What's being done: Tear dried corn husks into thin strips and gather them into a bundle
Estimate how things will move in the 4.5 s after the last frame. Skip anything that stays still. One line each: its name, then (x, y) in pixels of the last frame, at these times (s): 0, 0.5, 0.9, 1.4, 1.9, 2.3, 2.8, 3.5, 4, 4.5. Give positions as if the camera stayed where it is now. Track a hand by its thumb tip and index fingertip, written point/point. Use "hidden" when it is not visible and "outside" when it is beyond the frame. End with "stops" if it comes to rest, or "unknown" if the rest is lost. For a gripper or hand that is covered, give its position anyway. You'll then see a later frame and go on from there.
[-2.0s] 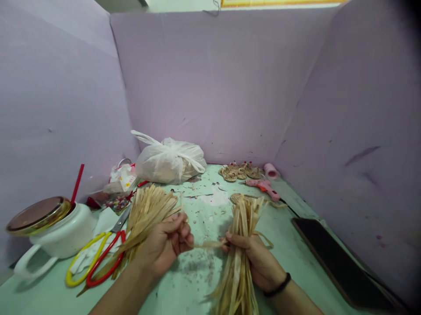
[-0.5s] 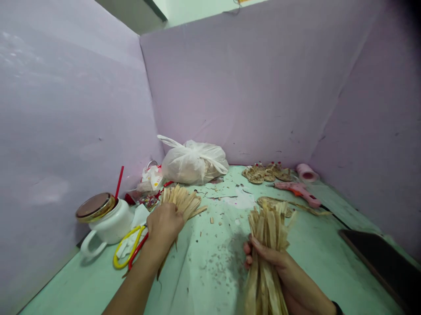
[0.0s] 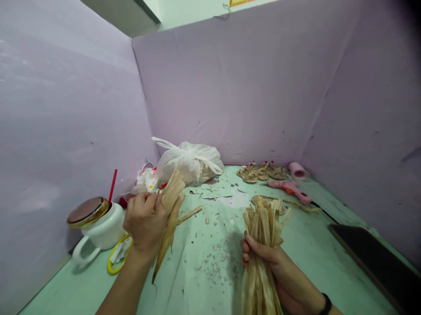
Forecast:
bundle of corn husk strips: (262, 258) (262, 260) (269, 263) (267, 266) (269, 263) (265, 267) stops
wide dried corn husk: (168, 198) (166, 197) (238, 257) (233, 268) (221, 261) (227, 269) (226, 271) (225, 272) stops
left hand: (159, 196)/(159, 198) (162, 195)/(162, 196) (236, 244)/(232, 251) (236, 242)/(246, 243) (225, 236)/(226, 227) (225, 257)/(237, 232) (222, 259)/(239, 241) (242, 265)/(247, 250) (237, 259)/(242, 243) (242, 263)/(243, 247)
right hand: (244, 235)/(246, 249) (247, 232)/(252, 247) (250, 229)/(251, 237) (243, 248)/(250, 246) (247, 238)/(254, 237) (244, 249)/(244, 250) (240, 247)/(241, 243) (237, 253)/(245, 256) (239, 249)/(240, 245) (235, 258)/(245, 258)

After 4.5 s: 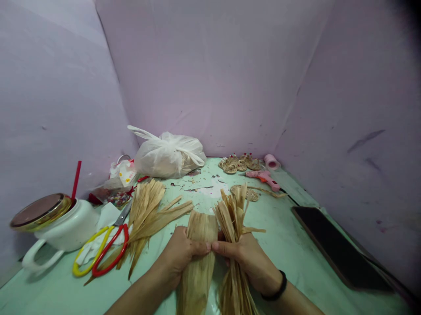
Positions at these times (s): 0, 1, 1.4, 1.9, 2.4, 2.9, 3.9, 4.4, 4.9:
bundle of corn husk strips: (236, 252) (234, 251) (247, 251) (228, 253) (241, 251) (254, 252) (235, 254) (235, 254) (232, 254)
left hand: (216, 249)/(218, 234) (213, 248)/(218, 232) (208, 241)/(210, 229) (219, 252)/(221, 236) (209, 238)/(204, 237) (209, 231)/(206, 229) (206, 245)/(215, 226) (219, 245)/(221, 235) (218, 247)/(216, 244)
right hand: (210, 245)/(219, 243) (215, 239)/(220, 240) (234, 228)/(233, 221) (214, 237)/(208, 228) (224, 226)/(225, 227) (231, 223)/(227, 215) (211, 241)/(215, 232) (211, 241)/(220, 238) (215, 247)/(218, 244)

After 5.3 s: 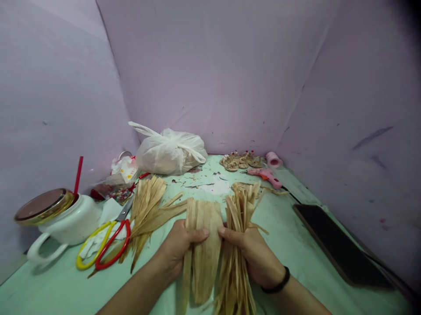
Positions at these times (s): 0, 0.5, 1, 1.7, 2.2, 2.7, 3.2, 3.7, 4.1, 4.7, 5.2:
bundle of corn husk strips: (237, 249) (264, 242) (263, 243) (234, 249) (243, 247) (300, 240) (235, 250) (234, 249) (234, 249) (286, 239) (237, 250)
wide dried corn husk: (204, 247) (189, 223) (192, 240) (205, 252) (199, 240) (186, 237) (205, 249) (205, 252) (204, 251) (189, 225) (202, 246)
left hand: (215, 234)/(217, 224) (200, 220)/(196, 214) (203, 224)/(200, 216) (220, 242)/(220, 240) (212, 228)/(209, 229) (206, 228)/(199, 225) (219, 238)/(220, 242) (217, 246)/(216, 249) (217, 243)/(219, 241) (204, 224)/(196, 229) (217, 238)/(215, 236)
right hand: (218, 230)/(217, 223) (246, 212)/(249, 206) (247, 205)/(249, 208) (215, 241)/(221, 239) (229, 228)/(232, 220) (286, 205)/(282, 195) (212, 237)/(215, 234) (212, 243)/(217, 242) (215, 237)/(220, 238) (269, 208)/(271, 200) (219, 225)/(223, 227)

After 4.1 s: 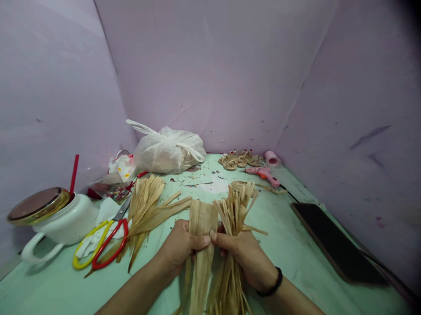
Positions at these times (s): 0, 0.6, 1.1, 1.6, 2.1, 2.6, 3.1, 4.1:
bundle of corn husk strips: (232, 249) (284, 238) (235, 249) (233, 249) (230, 249) (231, 247) (282, 238) (233, 247)
wide dried corn husk: (202, 250) (187, 224) (200, 245) (199, 250) (201, 251) (199, 249) (183, 227) (200, 246)
left hand: (216, 242)/(218, 241) (202, 223)/(194, 229) (215, 237)/(214, 235) (217, 240)/(219, 242) (217, 243)/(220, 250) (216, 238)/(215, 243) (198, 216)/(188, 225) (217, 234)/(213, 237)
right hand: (213, 236)/(218, 237) (267, 207)/(269, 198) (218, 225)/(221, 226) (211, 237)/(218, 234) (214, 239)/(223, 247) (213, 236)/(217, 237) (266, 206)/(267, 198) (215, 233)/(210, 223)

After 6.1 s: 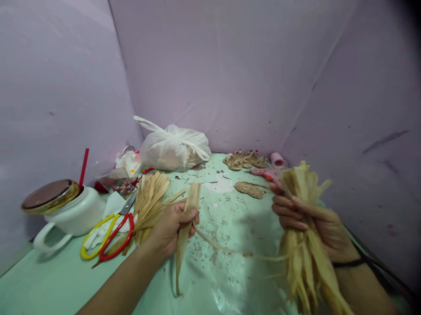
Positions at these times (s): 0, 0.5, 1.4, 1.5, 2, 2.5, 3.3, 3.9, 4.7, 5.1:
bundle of corn husk strips: (307, 236) (316, 238) (237, 249) (238, 249) (242, 248) (279, 246) (243, 249) (245, 249) (242, 248) (245, 244)
wide dried corn husk: (187, 222) (180, 218) (212, 254) (213, 254) (213, 250) (196, 240) (215, 251) (208, 241) (205, 234) hidden
left hand: (199, 212)/(194, 216) (195, 207)/(188, 211) (219, 239)/(212, 250) (216, 239)/(211, 251) (222, 231)/(220, 241) (209, 217)/(200, 224) (222, 237)/(215, 242) (212, 219)/(208, 224) (216, 221)/(212, 233) (185, 209)/(186, 209)
right hand: (289, 203)/(279, 188) (300, 200)/(300, 196) (221, 239)/(218, 225) (222, 235)/(222, 232) (223, 234)/(222, 227) (261, 218)/(259, 208) (218, 235)/(220, 228) (228, 224)/(230, 220) (226, 222)/(219, 218) (228, 217)/(230, 226)

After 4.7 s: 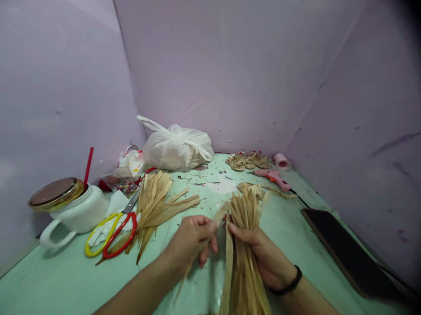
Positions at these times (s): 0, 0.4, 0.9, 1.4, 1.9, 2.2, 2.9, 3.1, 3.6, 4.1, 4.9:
bundle of corn husk strips: (245, 250) (248, 246) (252, 245) (246, 249) (244, 249) (245, 249) (244, 248) (241, 246) (244, 243) (279, 241) (242, 247)
tapered dried corn husk: (172, 210) (176, 209) (181, 200) (219, 243) (217, 254) (211, 250) (213, 253) (211, 254) (211, 246) (203, 223) (215, 244)
left hand: (219, 221)/(215, 234) (188, 209)/(189, 208) (181, 200)/(182, 206) (220, 220)/(214, 229) (228, 234)/(225, 234) (223, 230)/(221, 230) (225, 235)/(223, 241) (218, 235)/(214, 247) (227, 232)/(224, 232) (208, 215)/(204, 216) (227, 232)/(225, 228)
right hand: (230, 223)/(222, 218) (231, 218)/(234, 227) (232, 221)/(237, 221) (226, 228)/(233, 226) (220, 238)/(228, 236) (222, 234)/(227, 232) (222, 239)/(227, 235) (223, 238)/(225, 235) (227, 232)/(228, 226) (258, 215)/(256, 206) (226, 231)/(215, 216)

